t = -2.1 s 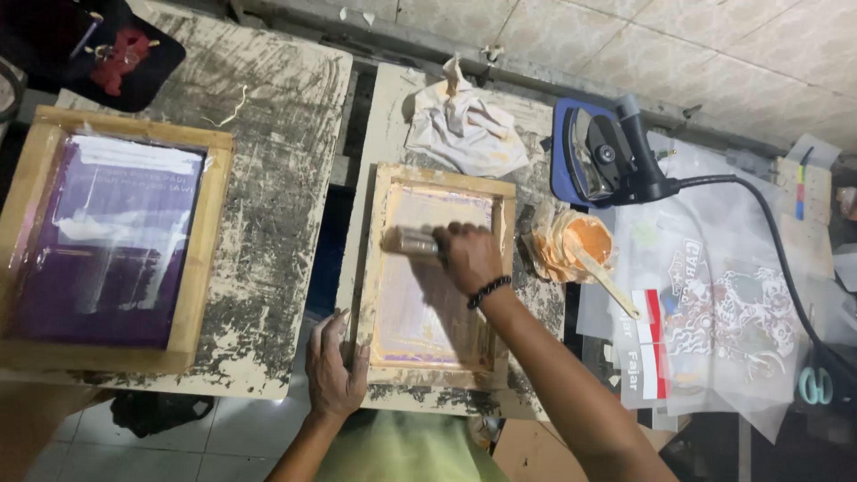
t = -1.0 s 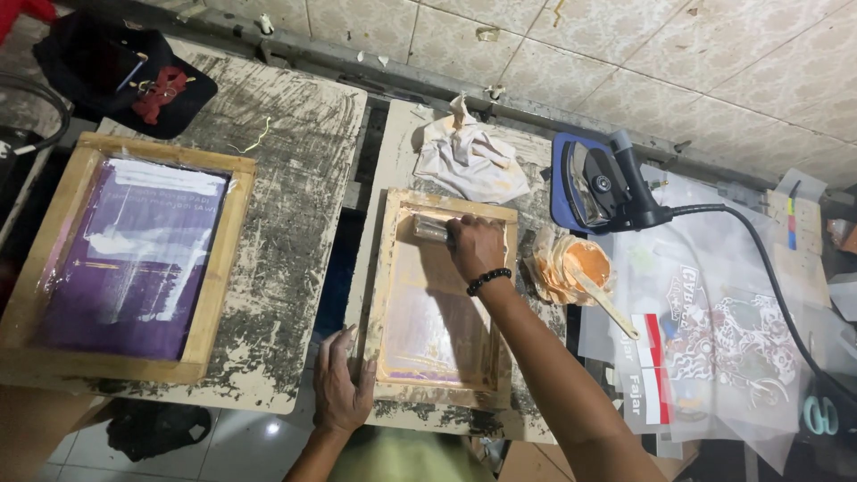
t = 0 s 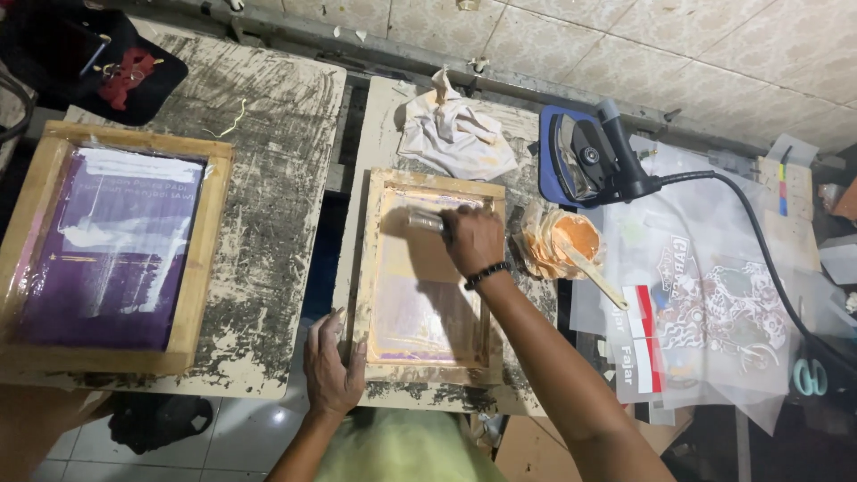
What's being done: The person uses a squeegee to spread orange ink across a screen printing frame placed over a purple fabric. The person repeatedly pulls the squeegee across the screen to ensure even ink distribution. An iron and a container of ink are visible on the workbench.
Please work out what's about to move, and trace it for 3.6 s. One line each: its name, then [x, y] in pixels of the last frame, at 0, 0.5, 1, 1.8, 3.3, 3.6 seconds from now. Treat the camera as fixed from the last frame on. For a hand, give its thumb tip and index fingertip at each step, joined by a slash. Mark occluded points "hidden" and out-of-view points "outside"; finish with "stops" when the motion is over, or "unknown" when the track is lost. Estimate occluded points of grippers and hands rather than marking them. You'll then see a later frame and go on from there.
metal-handled squeegee: [441, 222] [440, 251] [443, 255] [440, 250] [430, 269] [440, 232]
right hand: [445, 218]/[443, 219] [445, 246]/[439, 248] [445, 244]/[440, 246] [442, 248]/[437, 239] [427, 283]/[431, 253] [444, 227]/[438, 223]

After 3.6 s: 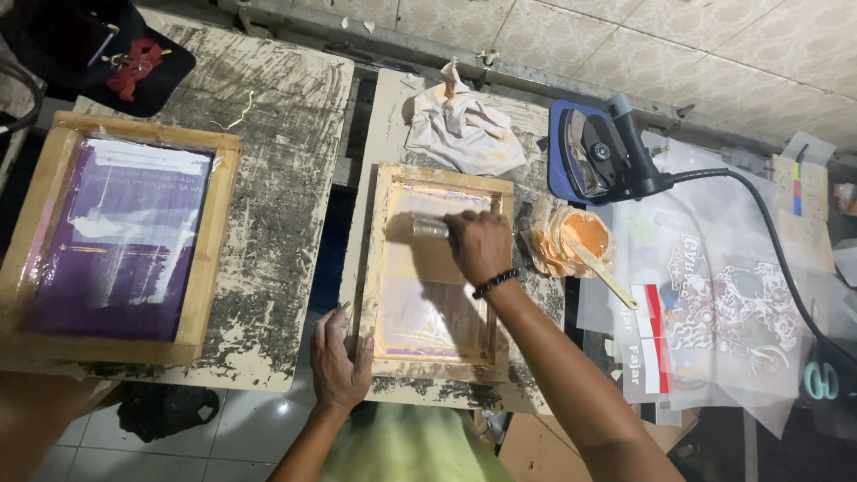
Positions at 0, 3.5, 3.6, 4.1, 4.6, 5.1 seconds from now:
metal-handled squeegee: [446, 228] [446, 208] [444, 239] [441, 242] [443, 205] [440, 251]
right hand: [449, 223]/[444, 219] [454, 219]/[449, 210] [446, 247]/[443, 242] [440, 248]/[438, 226] [449, 201]/[448, 211] [445, 243]/[437, 236]

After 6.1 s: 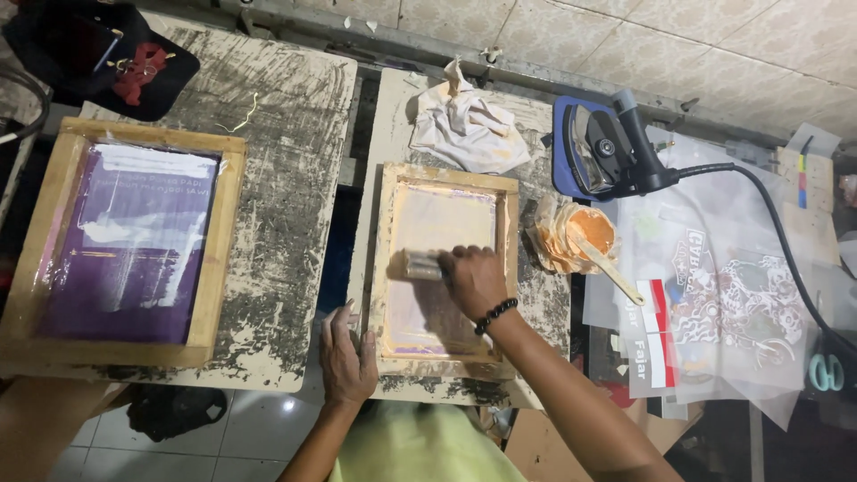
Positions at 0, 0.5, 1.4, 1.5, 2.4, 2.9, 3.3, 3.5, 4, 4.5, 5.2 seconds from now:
metal-handled squeegee: [441, 266] [440, 282] [445, 278] [443, 300] [448, 298] [457, 224] [455, 224] [451, 243] [462, 193] [449, 281] [456, 224]
right hand: [444, 263]/[440, 258] [442, 297]/[440, 263] [452, 289]/[453, 284] [450, 307]/[451, 304] [450, 319]/[451, 294] [455, 236]/[456, 212] [463, 222]/[466, 228] [449, 245]/[447, 228] [464, 192]/[468, 202] [452, 280]/[453, 285] [463, 213]/[459, 223]

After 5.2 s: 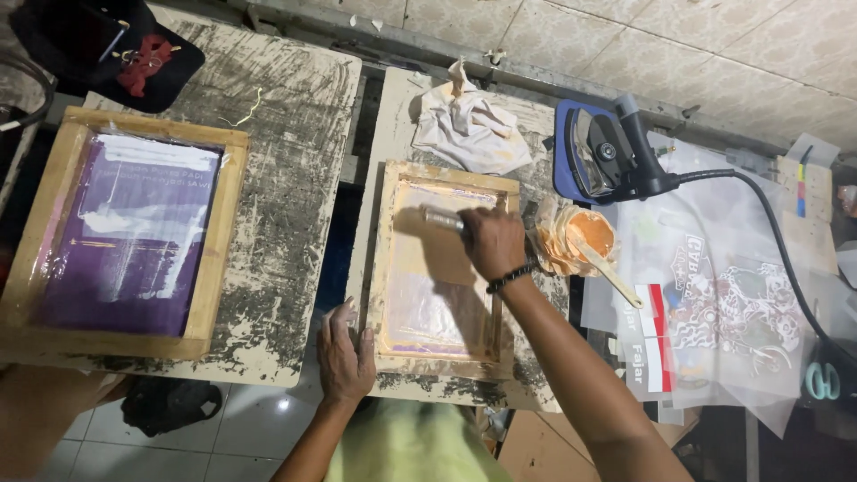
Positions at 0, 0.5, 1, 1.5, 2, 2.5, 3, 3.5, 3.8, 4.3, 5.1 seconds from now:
metal-handled squeegee: [457, 224] [446, 279] [467, 224] [460, 250] [466, 254] [451, 235] [456, 248] [442, 267] [449, 228] [456, 205] [443, 275]
left hand: [365, 329]/[349, 303] [365, 328]/[350, 300] [363, 330]/[349, 302] [377, 261]/[367, 234] [445, 157]/[475, 122] [439, 145]/[437, 148] [438, 146]/[449, 148] [438, 150]/[437, 154] [448, 156]/[449, 151] [435, 145]/[453, 144] [450, 146]/[444, 153]
right hand: [463, 212]/[459, 222] [454, 274]/[444, 273] [470, 238]/[475, 235] [463, 261]/[469, 248] [468, 270]/[476, 252] [459, 246]/[455, 221] [461, 247]/[455, 232] [441, 271]/[435, 260] [453, 226]/[446, 220] [466, 204]/[453, 191] [443, 281]/[437, 270]

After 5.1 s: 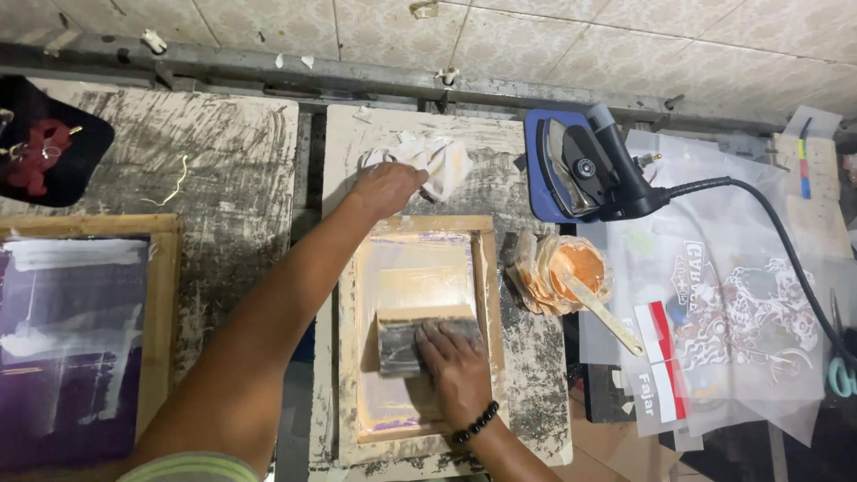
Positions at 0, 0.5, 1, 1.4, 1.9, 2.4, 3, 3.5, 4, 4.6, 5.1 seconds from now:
metal-handled squeegee: [423, 344] [421, 277] [422, 363] [425, 368] [424, 322] [419, 276] [429, 336] [425, 304] [421, 273] [442, 381] [424, 381]
left hand: [415, 183]/[411, 189] [414, 187]/[406, 193] [393, 182]/[401, 191] [407, 209]/[400, 177] [341, 380]/[326, 356] [366, 437]/[347, 394] [371, 437]/[349, 394] stops
right hand: [424, 351]/[416, 338] [428, 283]/[420, 279] [430, 368]/[415, 346] [431, 364]/[419, 349] [426, 322]/[421, 298] [432, 255]/[428, 261] [440, 308]/[433, 310] [442, 274]/[438, 291] [426, 265]/[431, 260] [448, 376]/[457, 364] [442, 380]/[428, 353]

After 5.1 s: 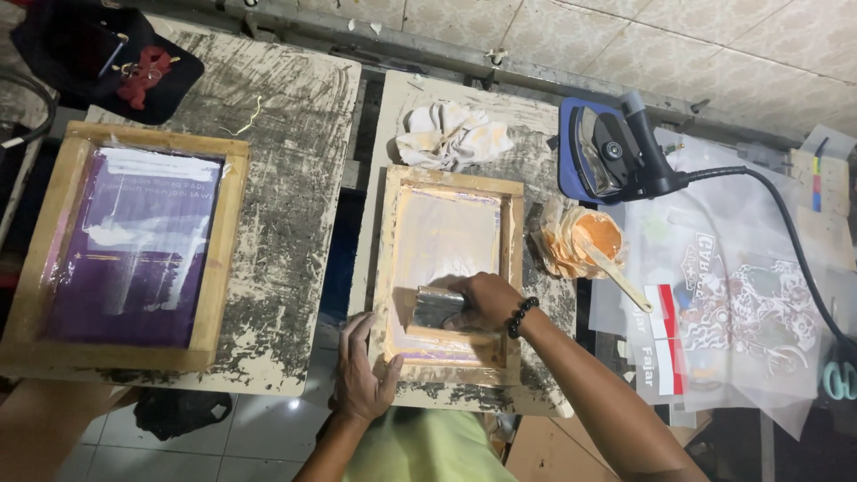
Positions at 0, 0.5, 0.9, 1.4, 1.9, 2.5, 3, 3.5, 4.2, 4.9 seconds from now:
metal-handled squeegee: [445, 312] [455, 215] [509, 248] [506, 270] [496, 286] [504, 290] [504, 290] [504, 290] [517, 274] [518, 276]
wooden screen frame with orange ink: [449, 273] [449, 273] [449, 273] [449, 273] [449, 273] [449, 273] [447, 280] [452, 281] [461, 287] [466, 286]
left hand: [397, 355]/[372, 315] [400, 356]/[373, 315] [391, 356]/[372, 316] [410, 342]/[401, 302] [391, 344]/[365, 305] [378, 357]/[354, 319] [377, 358]/[353, 335] [376, 350]/[351, 332] [380, 339]/[352, 314] [392, 346]/[369, 323]
right hand: [456, 324]/[446, 300] [454, 224]/[462, 212] [506, 243]/[513, 233] [507, 268]/[515, 249] [495, 283]/[527, 265] [503, 359]/[503, 365] [501, 364]/[512, 353] [513, 364]/[518, 361] [524, 306]/[541, 331] [526, 309]/[530, 345]

